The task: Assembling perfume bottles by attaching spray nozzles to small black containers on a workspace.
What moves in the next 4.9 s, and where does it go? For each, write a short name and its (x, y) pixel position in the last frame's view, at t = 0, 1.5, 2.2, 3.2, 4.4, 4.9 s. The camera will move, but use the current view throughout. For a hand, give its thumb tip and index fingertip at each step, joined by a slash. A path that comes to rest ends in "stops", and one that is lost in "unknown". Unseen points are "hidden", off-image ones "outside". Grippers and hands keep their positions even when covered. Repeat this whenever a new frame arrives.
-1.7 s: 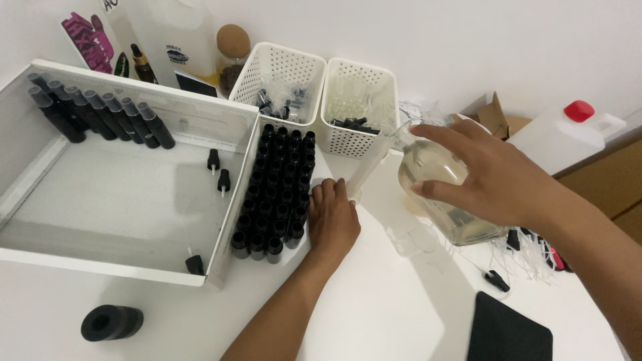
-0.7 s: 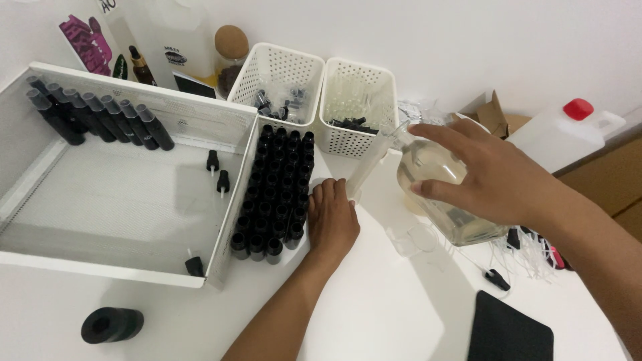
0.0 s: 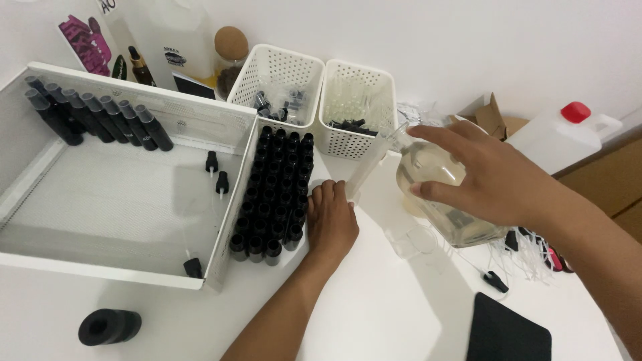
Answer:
clear glass bottle of yellowish liquid: (445, 195) (395, 177) (397, 169) stops
plastic squeeze wash bottle: hidden (464, 171) (464, 171) (452, 181) (453, 199) (452, 199)
right hand: (417, 191)/(411, 130) (382, 188)/(413, 144) (395, 175)/(438, 132) (426, 204)/(465, 175) (439, 223)/(483, 188) (440, 222)/(482, 190)

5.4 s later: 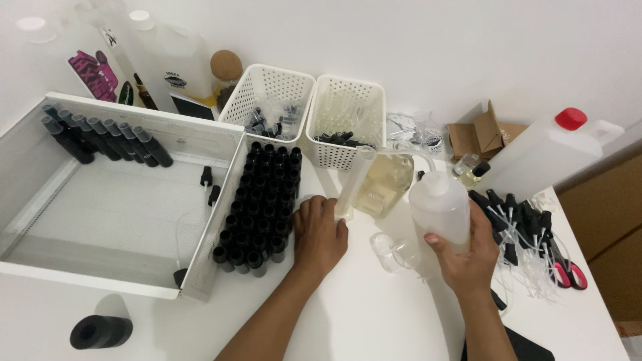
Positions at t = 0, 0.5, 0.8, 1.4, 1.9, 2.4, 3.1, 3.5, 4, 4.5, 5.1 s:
plastic squeeze wash bottle: (440, 212) (441, 212) (442, 212) (443, 213) (443, 213) (442, 214) (442, 214) (436, 217) (450, 206) (435, 179) (433, 171)
left hand: (340, 221)/(335, 205) (340, 222)/(335, 206) (340, 221)/(335, 205) (341, 222)/(335, 205) (341, 223)/(336, 207) (341, 223)/(336, 205) (341, 223)/(336, 205) (341, 223)/(336, 205) (341, 223)/(335, 204) (333, 219)/(332, 190) (372, 252)/(360, 210)
right hand: (426, 235)/(470, 202) (426, 235)/(470, 202) (429, 234)/(470, 201) (429, 236)/(472, 203) (434, 235)/(472, 202) (434, 236)/(469, 203) (433, 236)/(472, 204) (423, 240)/(467, 204) (434, 225)/(480, 195) (416, 197)/(454, 174) (398, 274)/(401, 231)

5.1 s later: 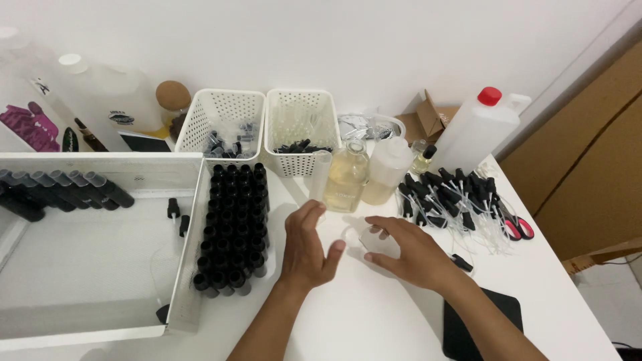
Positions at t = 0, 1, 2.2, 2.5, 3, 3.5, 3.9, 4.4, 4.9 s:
translucent graduated cylinder: (319, 179) (320, 179) (381, 183) (367, 183) (362, 183) stops
small clear beaker: (361, 241) (301, 202) (323, 204) stops
left hand: (343, 244)/(326, 209) (309, 212)/(283, 191) (330, 220)/(310, 196) stops
right hand: (372, 260)/(368, 220) (317, 183)/(324, 162) (382, 188)/(368, 176) (366, 186)/(355, 178) (359, 187)/(350, 175) stops

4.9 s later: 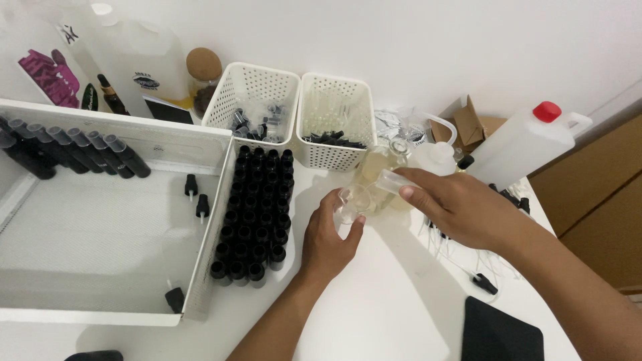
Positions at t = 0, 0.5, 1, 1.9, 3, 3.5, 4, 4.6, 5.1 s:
translucent graduated cylinder: (401, 185) (399, 184) (399, 183) (399, 182) (384, 193) (368, 197) (367, 174) (349, 161) (362, 143)
small clear beaker: (353, 203) (353, 202) (353, 202) (353, 202) (352, 204) (350, 204) (334, 207) (339, 208) (342, 209)
left hand: (361, 219)/(340, 191) (361, 220)/(340, 191) (360, 219)/(340, 191) (360, 220)/(340, 191) (360, 220)/(341, 190) (357, 218)/(341, 190) (348, 222)/(325, 191) (353, 225)/(331, 194) (358, 222)/(334, 193)
right hand: (406, 189)/(396, 180) (405, 189)/(394, 178) (404, 188)/(394, 176) (405, 187)/(394, 175) (390, 195)/(387, 185) (384, 201)/(389, 192) (372, 167)/(380, 158) (351, 157)/(364, 144) (357, 161)/(372, 136)

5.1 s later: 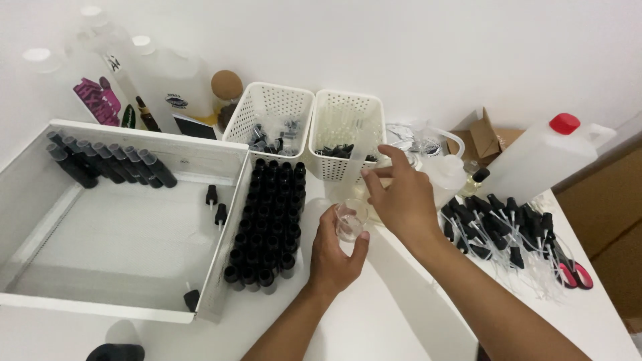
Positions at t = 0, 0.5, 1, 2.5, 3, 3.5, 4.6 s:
small clear beaker: (350, 221) (376, 234) (416, 218) (421, 231) (450, 180) (420, 133) (394, 131)
small black perfume bottle: (268, 281) (268, 281) (270, 274) (370, 165) (365, 158) stops
left hand: (365, 234)/(342, 206) (392, 251)/(366, 216) (293, 278)/(286, 263) (371, 161)/(382, 153) (367, 165)/(367, 142) stops
right hand: (364, 174)/(379, 150) (372, 252)/(382, 211) (407, 236)/(416, 199) (412, 249)/(418, 213) (443, 194)/(453, 146) (417, 153)/(421, 114) (410, 149)/(393, 108)

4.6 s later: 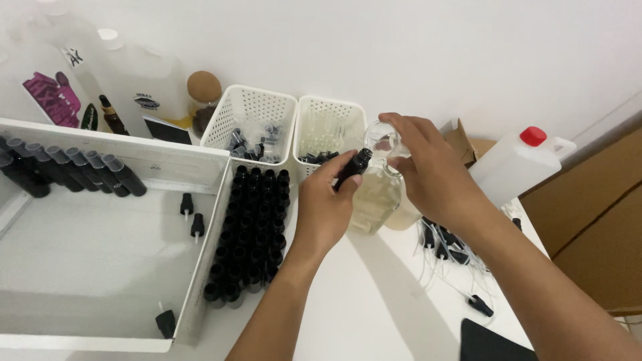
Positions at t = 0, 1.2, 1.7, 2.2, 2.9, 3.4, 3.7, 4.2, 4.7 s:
small clear beaker: (383, 141) (375, 135) (371, 135) (370, 135) (369, 135) (366, 134) (366, 134) (364, 136) (361, 136)
right hand: (399, 160)/(383, 119) (396, 154)/(372, 115) (394, 153)/(369, 117) (391, 153)/(368, 117) (393, 153)/(367, 116) (393, 151)/(364, 116) (391, 152)/(363, 115) (393, 152)/(361, 117) (397, 153)/(359, 119)

